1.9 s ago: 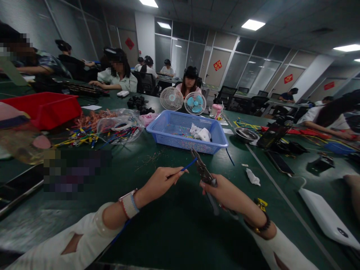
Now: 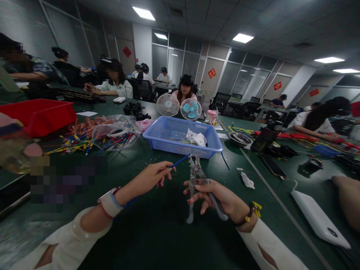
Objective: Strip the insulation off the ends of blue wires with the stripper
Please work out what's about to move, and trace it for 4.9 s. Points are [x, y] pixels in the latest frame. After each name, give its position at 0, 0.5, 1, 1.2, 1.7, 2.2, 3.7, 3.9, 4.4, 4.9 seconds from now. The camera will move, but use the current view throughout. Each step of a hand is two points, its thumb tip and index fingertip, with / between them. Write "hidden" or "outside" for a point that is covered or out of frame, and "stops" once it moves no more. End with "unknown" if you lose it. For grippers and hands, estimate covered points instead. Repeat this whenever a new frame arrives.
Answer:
blue wire: [145, 185] [129, 162] [154, 177] [153, 177] [153, 176] [152, 175] [154, 175] [150, 178] [142, 190] [143, 190]
gray-handled wire stripper: [200, 182] [209, 172] [216, 167] [212, 169] [209, 171] [208, 173] [209, 173] [209, 171] [207, 173] [207, 174]
left hand: [172, 169]/[175, 170] [152, 147]/[156, 143] [174, 174]/[179, 175] [173, 176]/[179, 176] [173, 176]/[177, 174] [173, 176]/[176, 175] [173, 176]/[177, 175] [173, 178]/[178, 174] [177, 184]/[180, 190] [178, 184]/[178, 191]
right hand: [196, 186]/[186, 184] [204, 174]/[198, 170] [213, 171]/[210, 156] [216, 176]/[207, 157] [215, 175]/[206, 157] [215, 176]/[204, 160] [215, 176]/[208, 169] [217, 174]/[208, 165] [216, 174]/[205, 166] [215, 174]/[205, 166]

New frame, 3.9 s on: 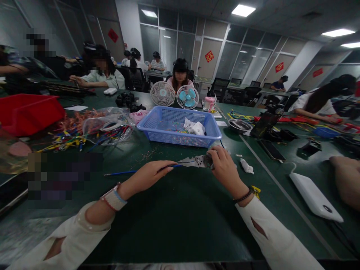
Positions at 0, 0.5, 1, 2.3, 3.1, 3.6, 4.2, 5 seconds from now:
blue wire: [147, 170] [140, 182] [141, 182] [152, 192] [150, 191] [147, 187] [149, 186] [146, 182]
gray-handled wire stripper: [208, 160] [206, 161] [206, 162] [202, 162] [202, 162] [206, 161] [211, 159] [221, 139]
left hand: [171, 169]/[177, 164] [176, 174]/[179, 180] [176, 174]/[177, 181] [182, 176]/[184, 175] [181, 175]/[182, 176] [180, 175]/[182, 179] [178, 174]/[181, 179] [176, 169]/[179, 175]
right hand: [216, 162]/[207, 153] [215, 162]/[203, 155] [214, 162]/[204, 154] [205, 164]/[204, 154] [207, 162]/[204, 161] [214, 162]/[202, 152] [217, 160]/[211, 154] [220, 142]/[219, 141]

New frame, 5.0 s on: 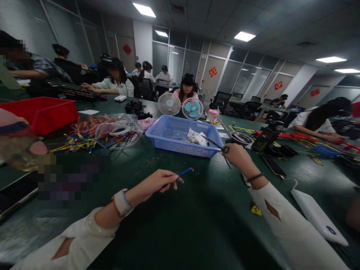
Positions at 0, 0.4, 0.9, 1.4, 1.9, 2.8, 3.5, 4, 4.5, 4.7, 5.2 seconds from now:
blue wire: [152, 188] [151, 188] [151, 188] [152, 188] [154, 190] [156, 190] [155, 188] [149, 187] [145, 187] [144, 186] [146, 184]
gray-handled wire stripper: [224, 151] [216, 150] [214, 159] [211, 166] [207, 171] [207, 170] [206, 169] [209, 169] [208, 172] [209, 174] [209, 180]
left hand: [181, 177]/[183, 183] [179, 175]/[183, 179] [180, 175]/[182, 182] [182, 179]/[179, 181] [182, 182]/[178, 182] [184, 182]/[180, 183] [183, 178]/[183, 182] [178, 175]/[178, 176] [178, 176]/[179, 177] stops
right hand: [223, 154]/[222, 153] [213, 153]/[213, 156] [208, 158]/[205, 157] [208, 171]/[206, 159] [210, 174]/[204, 159] [212, 174]/[203, 159] [213, 176]/[205, 157] [216, 176]/[208, 160] [216, 178]/[206, 164] [214, 179]/[205, 169] [207, 184]/[206, 185]

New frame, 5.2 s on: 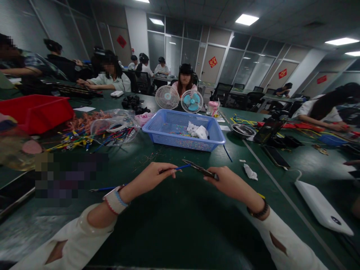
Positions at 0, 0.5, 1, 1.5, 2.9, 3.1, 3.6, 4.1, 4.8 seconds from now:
blue wire: [143, 180] [145, 180] [145, 179] [145, 176] [152, 178] [152, 177] [150, 177] [150, 178] [148, 179]
gray-handled wire stripper: [209, 174] [208, 180] [207, 179] [213, 174] [207, 166] [206, 166] [206, 168] stops
right hand: [207, 178]/[206, 179] [202, 192]/[206, 197] [203, 189]/[198, 186] [215, 181]/[204, 173] [214, 169]/[202, 151] [213, 168]/[202, 154] [210, 167]/[205, 158] [211, 168]/[205, 165] [211, 169]/[206, 168]

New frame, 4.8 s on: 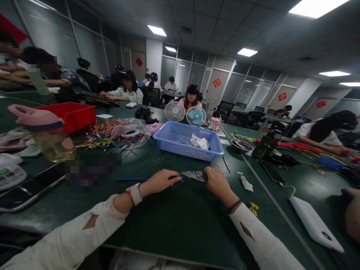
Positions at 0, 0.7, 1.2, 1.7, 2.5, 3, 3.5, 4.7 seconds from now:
blue wire: [155, 178] [152, 180] [153, 187] [161, 193] [161, 200] [165, 203] [171, 207] [173, 208]
gray-handled wire stripper: [205, 176] [207, 173] [210, 171] [217, 168] [211, 169] [209, 171] [205, 169] [202, 173]
left hand: [181, 178]/[181, 182] [183, 179]/[182, 186] [180, 187]/[183, 192] [178, 193]/[187, 192] [187, 185]/[187, 190] [188, 189]/[189, 194] [188, 192]/[190, 192] [189, 193]/[189, 194]
right hand: [209, 176]/[205, 175] [212, 175]/[206, 168] [218, 171]/[209, 163] [223, 168]/[216, 160] [219, 170]/[210, 163] [215, 171]/[207, 163] [211, 177]/[204, 157] [206, 171]/[203, 169]

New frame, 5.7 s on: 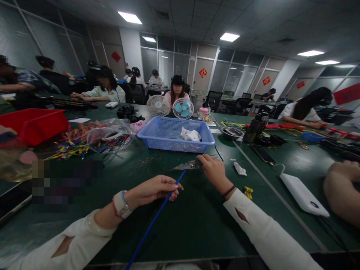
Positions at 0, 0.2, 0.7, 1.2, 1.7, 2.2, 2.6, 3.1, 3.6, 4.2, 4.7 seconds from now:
blue wire: [163, 206] [162, 206] [162, 207] [162, 208] [160, 209] stops

